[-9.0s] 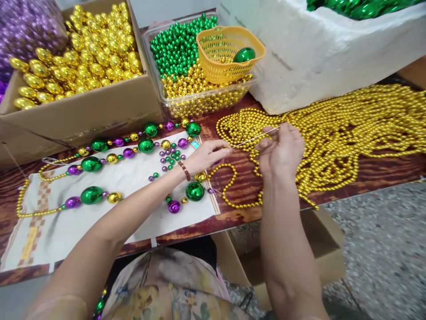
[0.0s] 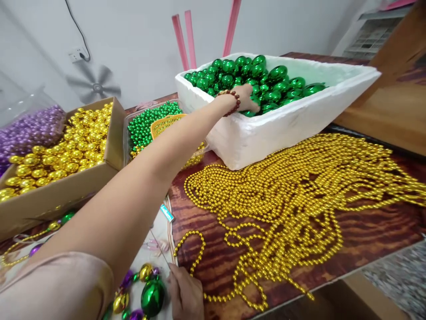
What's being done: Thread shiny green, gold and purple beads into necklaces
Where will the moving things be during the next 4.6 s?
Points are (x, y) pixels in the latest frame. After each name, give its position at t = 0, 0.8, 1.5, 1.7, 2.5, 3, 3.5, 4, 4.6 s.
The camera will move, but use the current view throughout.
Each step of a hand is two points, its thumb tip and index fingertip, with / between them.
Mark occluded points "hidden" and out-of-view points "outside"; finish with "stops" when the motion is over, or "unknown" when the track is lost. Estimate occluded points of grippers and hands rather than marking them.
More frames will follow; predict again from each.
long beading needle: (160, 249) (162, 246) (121, 259) (119, 262) (119, 264) (121, 249) (135, 226) (148, 205) (118, 243)
large green oval bead: hidden (90, 217) (81, 232) (78, 231) (80, 231) (70, 244) (114, 247) (153, 234) (128, 255)
right hand: (177, 275)/(167, 264) (168, 273)/(166, 263) (126, 282)/(125, 278) (124, 285)/(122, 281) (123, 288)/(121, 283) (125, 274)/(124, 273) (125, 267)/(125, 263) (150, 254)/(154, 254) (135, 269)/(134, 277)

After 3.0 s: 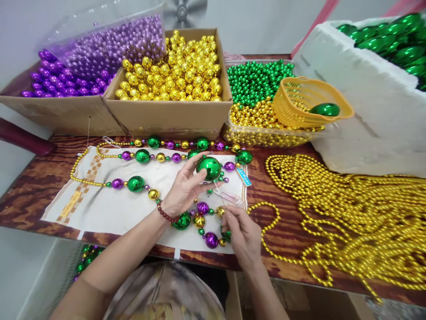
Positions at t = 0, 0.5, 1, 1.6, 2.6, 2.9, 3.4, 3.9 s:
long beading needle: (218, 191) (241, 179) (265, 166) (216, 185) (213, 184) (222, 179) (237, 179) (233, 148)
large green oval bead: (209, 168) (229, 189) (262, 194) (230, 200) (223, 200) (231, 195) (243, 197) (241, 168)
small lilac bead: hidden hidden hidden (202, 167) (212, 182) (224, 182) (237, 181) (234, 149)
left hand: (210, 170)/(208, 155) (234, 197)/(232, 174) (193, 178)/(193, 180) (200, 165)/(204, 162) (211, 179)/(209, 172) (186, 169)/(187, 166) (193, 185)/(194, 189) (199, 182)/(201, 184)
right hand: (226, 212)/(220, 210) (233, 208)/(228, 205) (257, 208)/(257, 210) (238, 213)/(236, 219) (232, 212)/(229, 216) (235, 207)/(235, 211) (246, 209)/(246, 212) (242, 185)/(242, 189)

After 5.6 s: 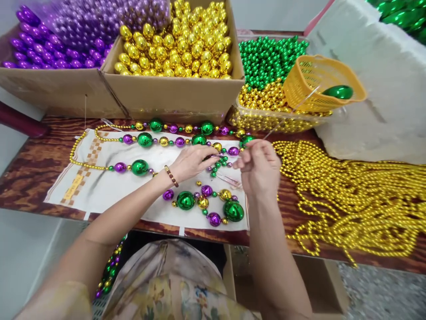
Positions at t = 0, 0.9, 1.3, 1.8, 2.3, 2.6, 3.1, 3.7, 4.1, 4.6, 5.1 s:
long beading needle: (293, 111) (344, 188) (387, 100) (244, 157) (217, 160) (202, 167) (198, 159) (197, 167) (216, 162) (236, 151) (205, 160)
medium gold bead: hidden hidden hidden hidden (178, 90) (179, 124) (179, 129) (194, 151) (221, 173) (234, 176) (212, 176)
left hand: (219, 158)/(220, 158) (192, 163)/(195, 165) (184, 160)/(188, 156) (178, 77)/(171, 69) (172, 77)/(181, 79) (173, 111)/(184, 115) (172, 117)/(180, 123) (191, 142)/(194, 142) (205, 159)/(209, 156) (205, 164)/(208, 165) (190, 135)/(195, 133)
right hand: (255, 141)/(250, 148) (423, 162)/(390, 174) (305, 168)/(315, 157) (241, 175)/(234, 171) (219, 175)/(214, 171) (210, 181)/(203, 176) (209, 182)/(202, 179) (201, 178)/(193, 173) (222, 183)/(217, 185) (231, 186)/(228, 189) (219, 188)/(213, 187)

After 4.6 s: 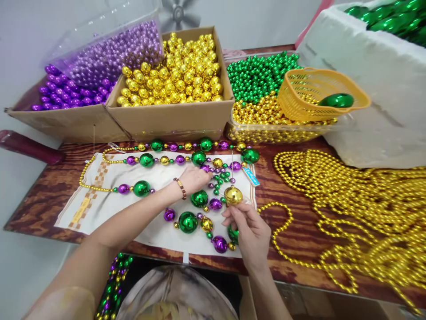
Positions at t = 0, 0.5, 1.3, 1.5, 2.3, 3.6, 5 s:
long beading needle: (232, 169) (201, 180) (195, 166) (192, 166) (183, 168) (179, 172) hidden
medium gold bead: (233, 196) (209, 196) (206, 188) (204, 188) (194, 184) (187, 187) (209, 220)
small green bead: hidden (183, 159) (201, 178) (198, 177) (188, 175) (181, 176) hidden
medium purple bead: hidden hidden hidden hidden (102, 102) (167, 160) (195, 209)
left hand: (205, 181)/(208, 182) (183, 157)/(188, 154) (120, 114)/(126, 114) (94, 95)/(96, 94) (97, 92)/(105, 93) (163, 156)/(171, 152) (237, 155)/(238, 158)
right hand: (231, 206)/(228, 210) (216, 209)/(211, 208) (207, 199)/(207, 203) unknown

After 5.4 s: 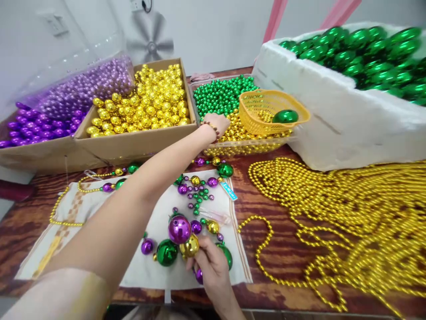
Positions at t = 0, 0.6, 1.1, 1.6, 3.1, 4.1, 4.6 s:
long beading needle: hidden hidden (153, 188) (155, 189) (221, 158) (197, 174) (244, 142)
medium gold bead: (190, 244) (189, 230) (174, 224) (175, 223) hidden hidden hidden
small green bead: hidden (186, 220) (167, 211) (167, 210) hidden hidden hidden
medium purple bead: (179, 229) (180, 208) (160, 198) (161, 198) hidden hidden hidden
small gold bead: hidden hidden (138, 179) (142, 180) (196, 169) (176, 186) (168, 189)
left hand: (220, 126)/(225, 132) (198, 119)/(205, 119) (138, 174)/(142, 173) (139, 176)/(140, 176) (190, 175)/(198, 175) (173, 193)/(181, 190) (170, 191)/(176, 186)
right hand: (195, 245)/(189, 256) (194, 236)/(189, 245) (179, 231)/(177, 242) (178, 232)/(179, 243) (231, 148)/(232, 152) (182, 178)/(186, 176) (215, 167)/(219, 177)

